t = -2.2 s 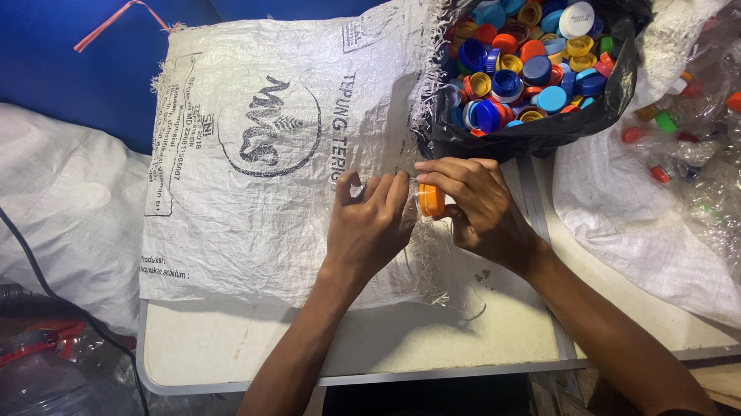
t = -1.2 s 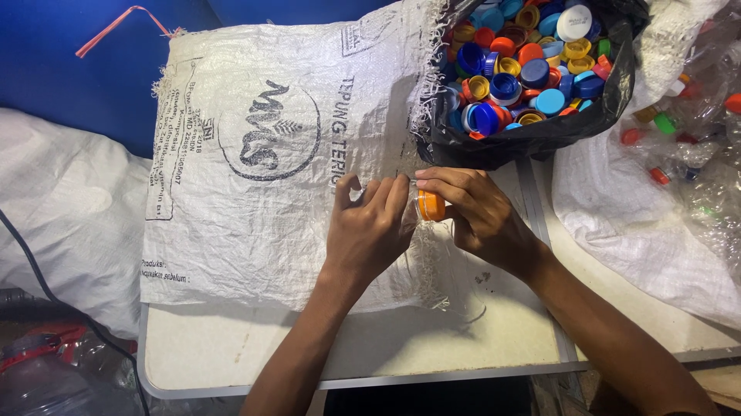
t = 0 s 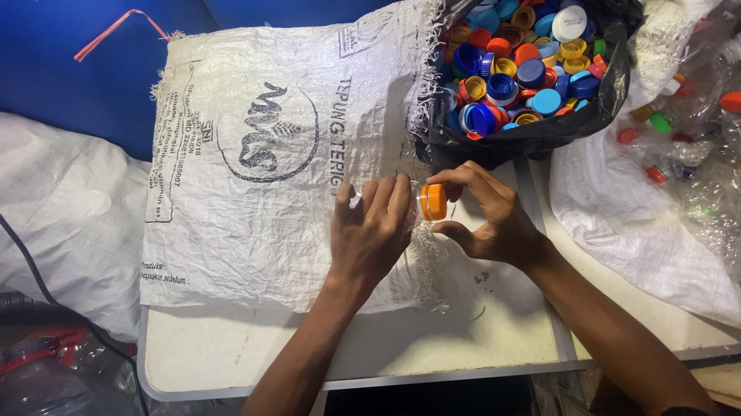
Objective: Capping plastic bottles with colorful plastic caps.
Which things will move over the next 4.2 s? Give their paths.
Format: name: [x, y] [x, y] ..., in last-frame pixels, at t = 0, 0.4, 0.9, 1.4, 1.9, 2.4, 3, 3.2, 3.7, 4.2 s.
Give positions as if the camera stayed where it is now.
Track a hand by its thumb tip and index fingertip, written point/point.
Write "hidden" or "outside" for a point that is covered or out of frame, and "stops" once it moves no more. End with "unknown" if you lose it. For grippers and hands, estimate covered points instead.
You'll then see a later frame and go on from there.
clear plastic bottle with orange neck ring: [405, 208] [405, 208] [406, 210] [412, 211] [401, 219] [374, 213] [638, 99] [652, 93] hidden hidden
wide orange bottle cap: [437, 201] [437, 203] [436, 207] [487, 156] [469, 121] stops
left hand: [406, 203]/[399, 178] [406, 210]/[400, 179] [410, 211]/[403, 181] [418, 218]/[408, 183] [428, 216]/[404, 177] [401, 211]/[389, 172] [402, 212]/[383, 206] [386, 190]/[377, 202] [277, 214]/[289, 223] [416, 208]/[401, 212]
right hand: [427, 231]/[435, 182] [425, 224]/[433, 183] [437, 212]/[432, 188] [483, 168]/[481, 156] [457, 198]/[459, 173] [406, 251]/[418, 183] [520, 165]/[565, 120] [547, 151]/[591, 108] [416, 223]/[414, 160] [585, 134]/[586, 112]

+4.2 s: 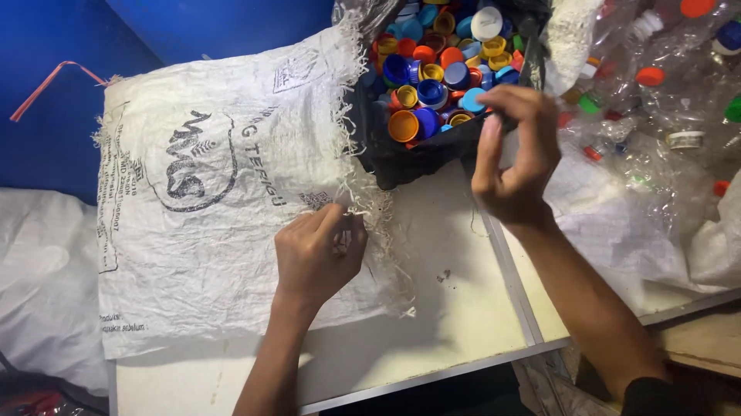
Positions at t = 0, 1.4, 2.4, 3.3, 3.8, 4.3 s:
clear plastic bottle with red neck ring: hidden [710, 74] [359, 229] [353, 228] [330, 228] [359, 192]
small red-orange bottle cap: hidden [713, 40] [397, 208] [408, 201] hidden hidden
left hand: [359, 219]/[345, 226] [378, 214]/[365, 234] [378, 219]/[356, 183] [390, 258]/[366, 196] [326, 249]/[330, 192] [310, 237]/[326, 183]
right hand: [493, 122]/[488, 102] [681, 57]/[701, 41] [401, 222]/[395, 192] [404, 199]/[404, 201] [398, 200]/[391, 174] [386, 218]/[374, 174]

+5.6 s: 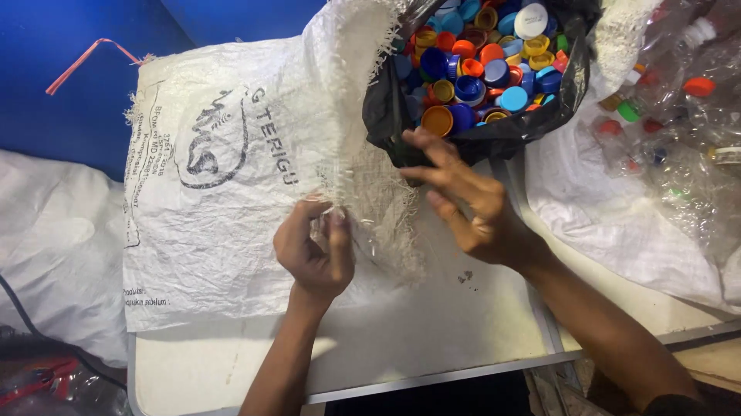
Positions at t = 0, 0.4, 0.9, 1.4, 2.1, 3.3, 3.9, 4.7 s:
clear plastic bottle with white cap: [658, 46] [658, 46] [658, 46] [658, 46] [680, 79] [656, 96] [474, 143] [354, 209]
left hand: [334, 208]/[333, 213] [400, 202]/[388, 210] [401, 206]/[392, 207] [398, 206]/[391, 205] [399, 201]/[394, 182] [402, 209]/[401, 193] [439, 234]/[408, 188] [385, 198]/[365, 155]
right hand: [431, 195]/[404, 170] [643, 83]/[673, 46] [662, 96]/[671, 68] [650, 86]/[668, 64] [610, 80]/[623, 52] [678, 92]/[680, 56] [528, 111]/[538, 63] [409, 201]/[386, 192]

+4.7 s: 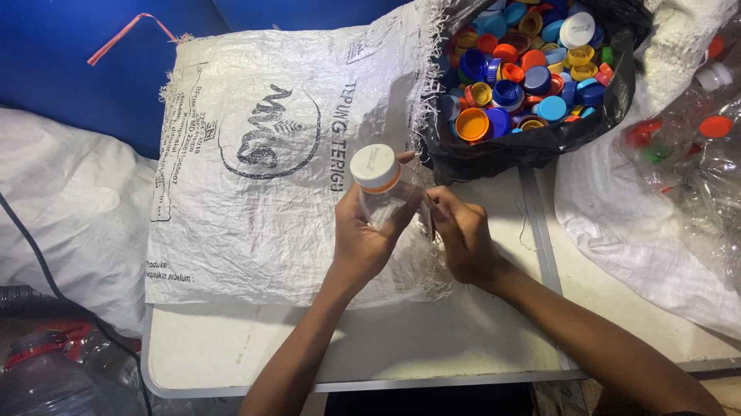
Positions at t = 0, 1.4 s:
left hand: [421, 202]/[406, 158] [424, 227]/[391, 200]
right hand: [440, 209]/[417, 197] [435, 199]/[443, 181]

